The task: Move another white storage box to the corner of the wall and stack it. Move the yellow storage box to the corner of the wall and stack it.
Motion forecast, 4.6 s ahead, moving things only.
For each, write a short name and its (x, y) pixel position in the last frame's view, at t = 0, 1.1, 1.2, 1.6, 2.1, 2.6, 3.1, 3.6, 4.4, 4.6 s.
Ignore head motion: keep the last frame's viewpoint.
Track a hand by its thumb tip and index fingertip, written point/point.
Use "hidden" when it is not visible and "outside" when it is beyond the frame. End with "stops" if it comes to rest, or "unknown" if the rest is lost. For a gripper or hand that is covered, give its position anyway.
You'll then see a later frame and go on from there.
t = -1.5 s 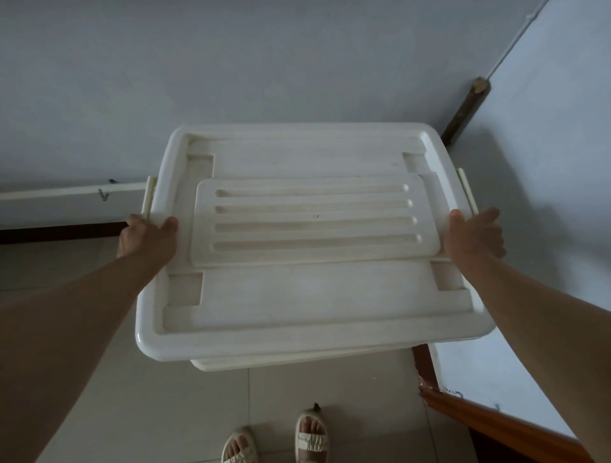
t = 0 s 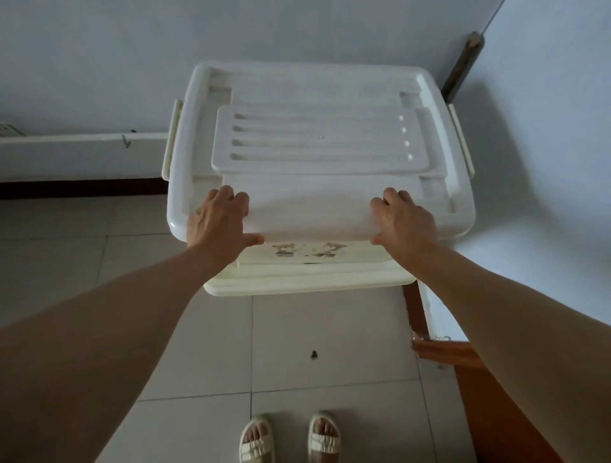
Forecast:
white storage box with cartoon print: (321, 158) (321, 163) (321, 163) (320, 163) (330, 180) stops
left hand: (266, 239)/(243, 216) (267, 247)/(246, 224) (266, 247)/(246, 223) (263, 242)/(244, 218) (256, 240)/(240, 192) (246, 281)/(216, 181) outside/(127, 427) outside unknown
right hand: (373, 235)/(379, 213) (374, 237)/(382, 213) (373, 238)/(382, 213) (378, 237)/(381, 214) (368, 243)/(374, 193) (394, 268)/(397, 182) (418, 454)/(411, 311) outside outside outside

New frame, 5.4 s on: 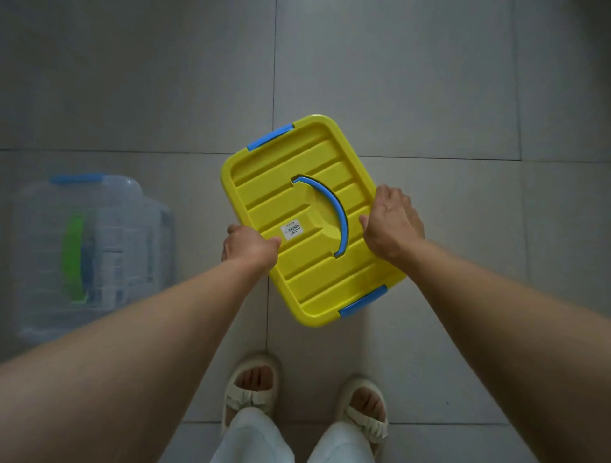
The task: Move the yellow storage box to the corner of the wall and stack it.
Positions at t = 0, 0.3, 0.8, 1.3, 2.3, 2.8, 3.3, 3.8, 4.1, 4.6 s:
yellow-lidded storage box with blue handle: (313, 221) (313, 222) (335, 245) (523, 259) hidden hidden hidden hidden hidden hidden
left hand: (276, 236)/(241, 234) (284, 234)/(250, 237) (289, 246)/(255, 242) (434, 235)/(304, 206) unknown
right hand: (361, 210)/(379, 188) (336, 208)/(375, 173) (354, 224)/(404, 200) outside unknown

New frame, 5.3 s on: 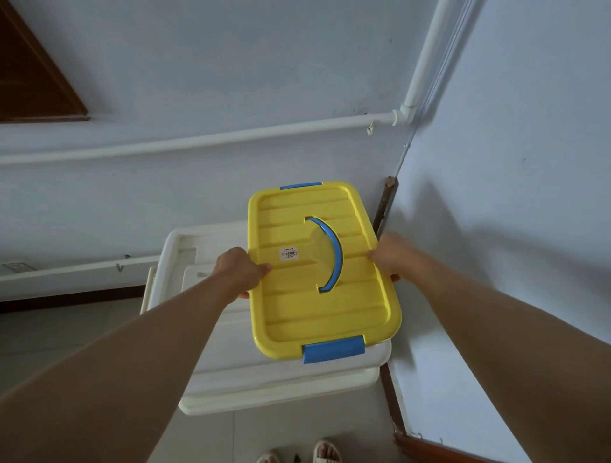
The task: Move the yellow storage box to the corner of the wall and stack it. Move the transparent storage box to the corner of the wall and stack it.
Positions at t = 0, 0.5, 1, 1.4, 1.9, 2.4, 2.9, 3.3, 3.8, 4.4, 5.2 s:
left hand: (272, 265)/(253, 268) (280, 261)/(263, 266) (281, 261)/(266, 271) (280, 266)/(265, 276) (282, 277)/(252, 273) (211, 361)/(185, 326) outside/(136, 433) outside unknown
right hand: (367, 251)/(375, 250) (379, 247)/(386, 249) (378, 249)/(383, 252) (380, 248)/(384, 252) (372, 262)/(389, 237) (329, 359)/(358, 308) (285, 461)/(335, 379) outside outside unknown

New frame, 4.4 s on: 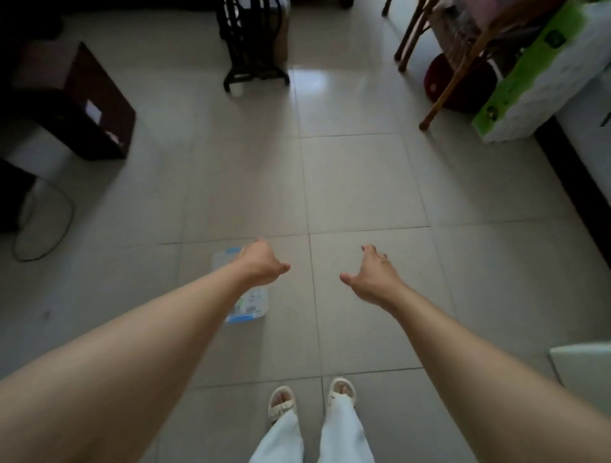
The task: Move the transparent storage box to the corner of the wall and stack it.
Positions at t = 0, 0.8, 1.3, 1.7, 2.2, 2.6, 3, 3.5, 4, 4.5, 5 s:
transparent storage box with green handle: (241, 291) (241, 291) (240, 284) (243, 282) (261, 260) (298, 238) (403, 244) outside outside outside outside
left hand: (288, 261)/(261, 249) (219, 288)/(207, 284) (220, 290)/(203, 285) (225, 284)/(216, 291) (240, 258)/(229, 262) (274, 227)/(262, 228) (377, 219)/(362, 210) outside outside outside outside
right hand: (339, 271)/(366, 249) (247, 287)/(262, 274) (247, 283)/(263, 273) (250, 280)/(267, 271) (270, 259)/(294, 253) (312, 239)/(344, 238) (433, 247)/(481, 254) outside outside outside outside

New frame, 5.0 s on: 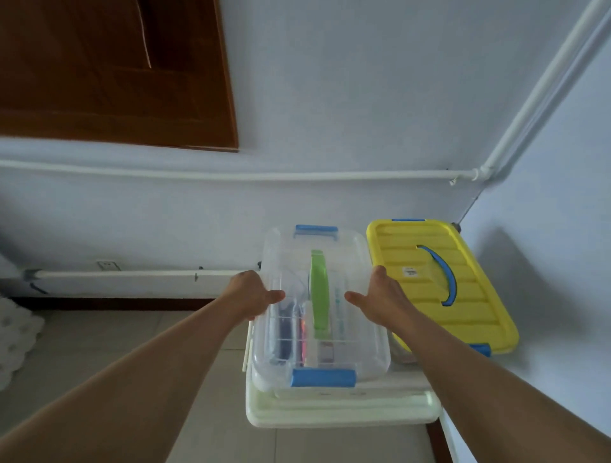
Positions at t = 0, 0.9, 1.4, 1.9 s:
transparent storage box with green handle: (320, 304) (317, 282) (319, 280) (323, 284)
left hand: (281, 289)/(260, 299) (287, 273)/(269, 282) (294, 309)/(274, 276) (277, 330)/(276, 300)
right hand: (347, 290)/(376, 274) (346, 274)/(367, 256) (336, 329)/(347, 292) (363, 322)/(345, 309)

